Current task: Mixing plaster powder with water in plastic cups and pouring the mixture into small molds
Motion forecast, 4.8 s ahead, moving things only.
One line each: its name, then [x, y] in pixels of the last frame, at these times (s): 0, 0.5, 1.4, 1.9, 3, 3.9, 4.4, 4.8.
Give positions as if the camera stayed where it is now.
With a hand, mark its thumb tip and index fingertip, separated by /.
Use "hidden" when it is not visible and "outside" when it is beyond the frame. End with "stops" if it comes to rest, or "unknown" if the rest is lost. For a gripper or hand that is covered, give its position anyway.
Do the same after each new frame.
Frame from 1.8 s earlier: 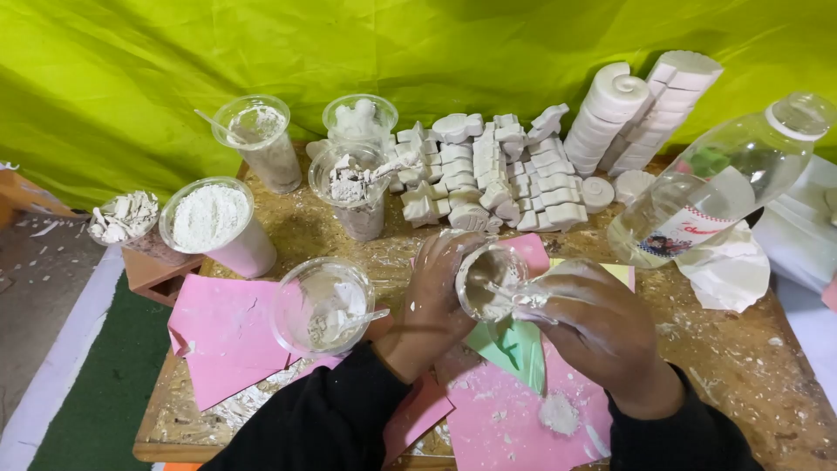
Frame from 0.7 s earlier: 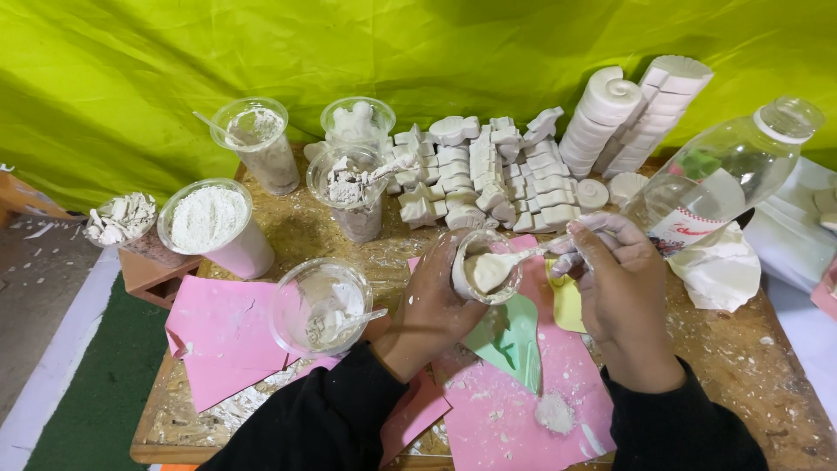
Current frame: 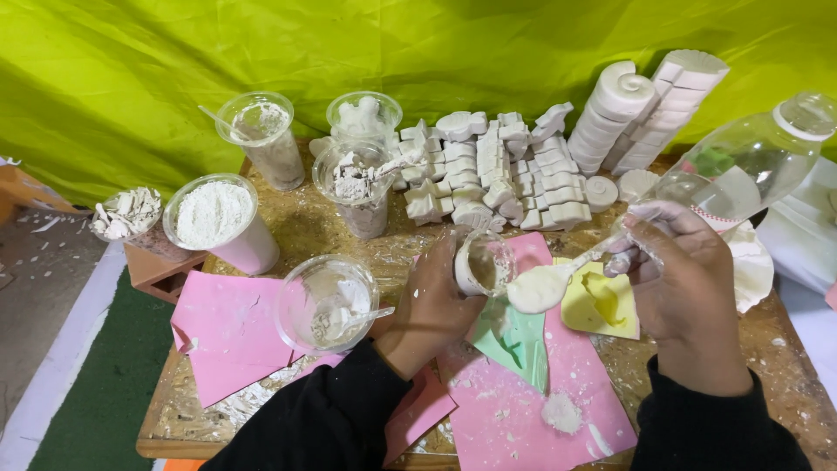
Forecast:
plaster-coated plastic spoon: [570, 268] [562, 278] [550, 283] [536, 300] [531, 314] [516, 315] [508, 322] [504, 326]
left hand: [483, 291]/[467, 225] [482, 284]/[466, 226] [481, 284]/[465, 239] [483, 290]/[461, 242] [495, 281]/[485, 246] [488, 288]/[474, 236] [483, 291]/[472, 232] [486, 288]/[471, 227]
right hand: [626, 223]/[629, 214] [614, 230]/[616, 222] [600, 267]/[613, 250] [565, 305]/[569, 293] [561, 306]/[567, 294] [524, 320]/[531, 297] [513, 323]/[520, 318] [508, 329]/[514, 311]

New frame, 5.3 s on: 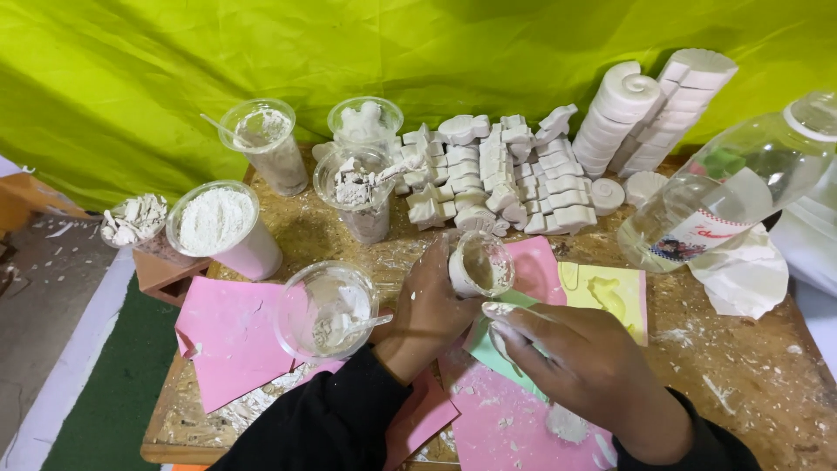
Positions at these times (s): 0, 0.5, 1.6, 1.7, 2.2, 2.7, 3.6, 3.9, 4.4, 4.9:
small plastic cup of plaster mix: [480, 266] [477, 266] [496, 299] [494, 305] [487, 296] [479, 264] [465, 249] stops
plaster-coated plastic spoon: [504, 336] [505, 327] [507, 302] [503, 315] [497, 307] [517, 267] [573, 267] [568, 287] [540, 302] [522, 315]
left hand: [485, 292]/[468, 235] [487, 299]/[469, 236] [507, 298]/[496, 254] [499, 300]/[499, 257] [497, 293]/[474, 245] [477, 265]/[461, 225] [494, 274]/[466, 240] [488, 272]/[465, 245] [492, 271]/[468, 241] [494, 275]/[470, 248]
right hand: [502, 340]/[505, 317] [515, 324]/[521, 299] [525, 355]/[528, 337] [525, 356]/[528, 327] [525, 355]/[519, 339] [577, 250]/[568, 247] [641, 221]/[636, 214] [626, 232]/[618, 226] [581, 266]/[576, 248] [540, 304]/[541, 272]

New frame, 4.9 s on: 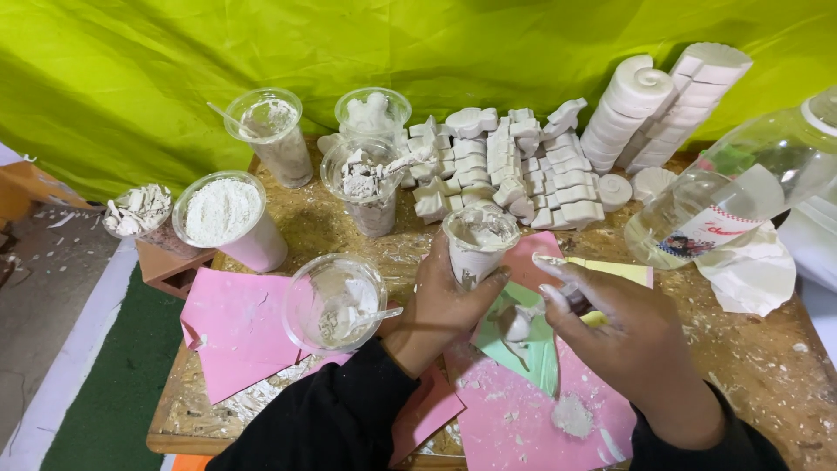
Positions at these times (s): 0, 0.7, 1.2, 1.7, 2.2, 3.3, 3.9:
small plastic cup of plaster mix: [479, 242] [478, 240] [475, 239] [472, 237] [476, 244] [502, 304] [498, 284]
plaster-coated plastic spoon: [534, 311] [530, 318] [532, 332] [538, 325] [577, 296] [517, 320] [515, 307]
left hand: [504, 271]/[480, 243] [505, 268]/[482, 241] [503, 270]/[478, 245] [500, 264]/[474, 246] [500, 267]/[486, 237] [510, 281]/[497, 248] [506, 281]/[484, 226]
right hand: [551, 300]/[554, 268] [538, 332]/[544, 300] [545, 352]/[535, 332] [562, 335]/[552, 322] [655, 300]/[641, 294] [553, 382]/[538, 366] [547, 334]/[536, 329]

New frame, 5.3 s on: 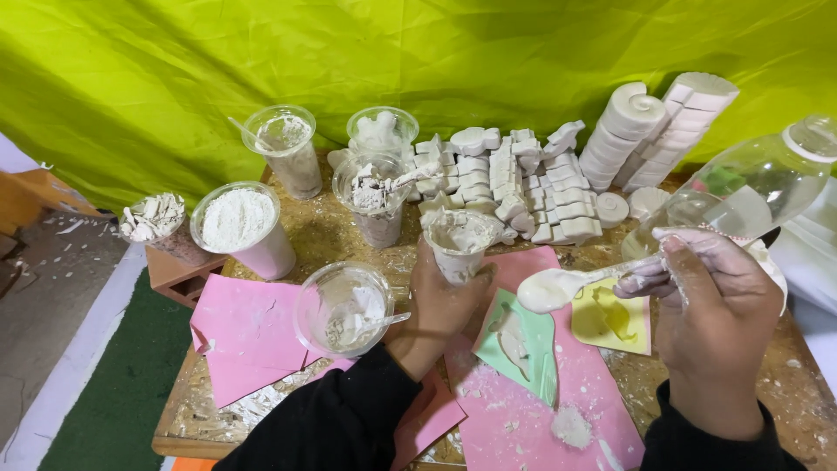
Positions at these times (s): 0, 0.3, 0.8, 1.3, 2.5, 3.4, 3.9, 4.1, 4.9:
small plastic cup of plaster mix: [459, 242] [454, 241] [456, 240] [455, 240] [475, 251] stops
plaster-coated plastic spoon: [583, 277] [561, 303] [537, 327] [538, 322] [541, 300] stops
left hand: [491, 268]/[455, 238] [487, 263]/[444, 222] [489, 263]/[442, 221] [490, 263]/[446, 222] [507, 279]/[464, 230] [505, 287]/[456, 228] [502, 287]/[456, 228] [503, 287]/[458, 229] [502, 287]/[463, 238]
right hand: [668, 241]/[660, 236] [608, 274]/[603, 264] [559, 335]/[559, 319] [550, 336]/[556, 323] [601, 276]/[584, 271] [599, 253]/[585, 263] stops

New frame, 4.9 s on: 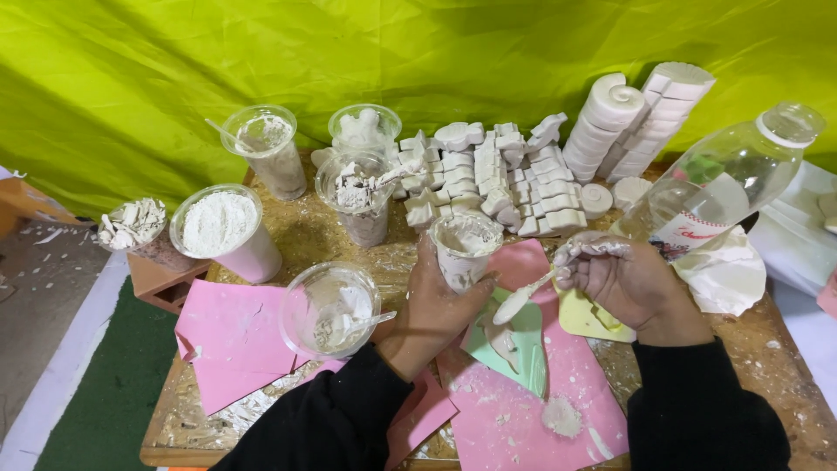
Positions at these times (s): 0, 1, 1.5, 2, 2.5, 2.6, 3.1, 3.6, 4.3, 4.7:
small plastic cup of plaster mix: [464, 247] [463, 248] [466, 250] [483, 266] [494, 305] [493, 302] [487, 276] [465, 248] [455, 250] [452, 244]
plaster-coated plastic spoon: [528, 290] [533, 289] [552, 263] [553, 248] [513, 293] [512, 293] [540, 286] [570, 259] [532, 373] [527, 363]
left hand: [488, 281]/[449, 234] [495, 278]/[450, 225] [485, 276]/[448, 228] [505, 282]/[481, 235] [507, 291]/[494, 267] [503, 282]/[489, 261] [482, 276]/[466, 231] [482, 275]/[448, 222] [488, 279]/[448, 236] [485, 275]/[441, 223]
right hand: [586, 240]/[569, 249] [592, 239]/[574, 248] [632, 223]/[619, 230] [647, 221]/[634, 222] [545, 343]/[542, 328] [548, 339]/[539, 323] [612, 271]/[601, 265] [676, 235]/[654, 243] [530, 380]/[520, 357] [480, 289]/[480, 276]

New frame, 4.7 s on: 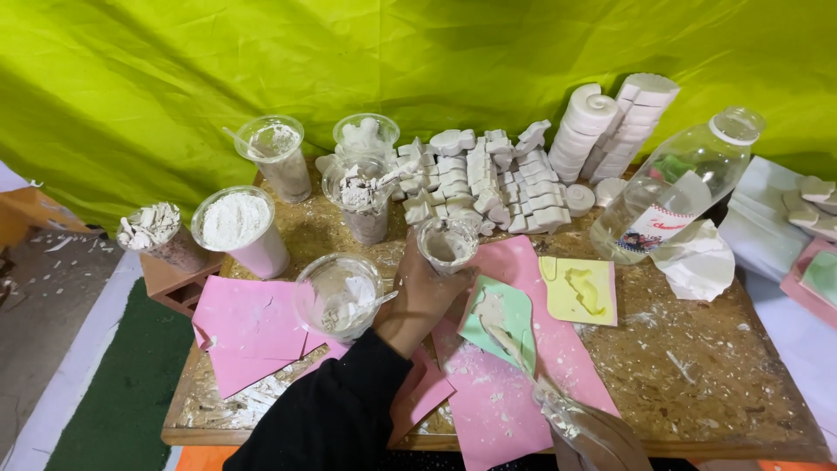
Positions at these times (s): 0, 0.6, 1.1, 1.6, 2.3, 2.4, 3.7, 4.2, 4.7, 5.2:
small plastic cup of plaster mix: [447, 243] [446, 247] [446, 247] [445, 246] [446, 247] [446, 246] [475, 268] [440, 249] [447, 263] [452, 272]
plaster-coated plastic spoon: [521, 358] [527, 361] [529, 360] [530, 355] [532, 355] [533, 356] [539, 298] hidden hidden hidden
green silicone mold: [498, 321] [498, 321] [498, 321] [498, 321] [498, 321] [498, 321] [498, 321] [498, 321] [498, 321] [516, 346]
left hand: [478, 272]/[437, 224] [476, 267]/[412, 212] [476, 269]/[412, 211] [475, 266]/[413, 210] [475, 265]/[419, 212] [476, 267]/[422, 212] [503, 296]/[468, 232] [478, 266]/[405, 212] [478, 289]/[421, 219] [492, 387]/[498, 362]
right hand: [475, 290]/[475, 276] [571, 418]/[575, 409] [575, 420]/[591, 417] [575, 414]/[593, 411] [580, 418]/[588, 404] [574, 410]/[587, 412] [580, 347]/[603, 343] [534, 350]/[542, 314] [523, 348]/[541, 313] [538, 353]/[554, 310]

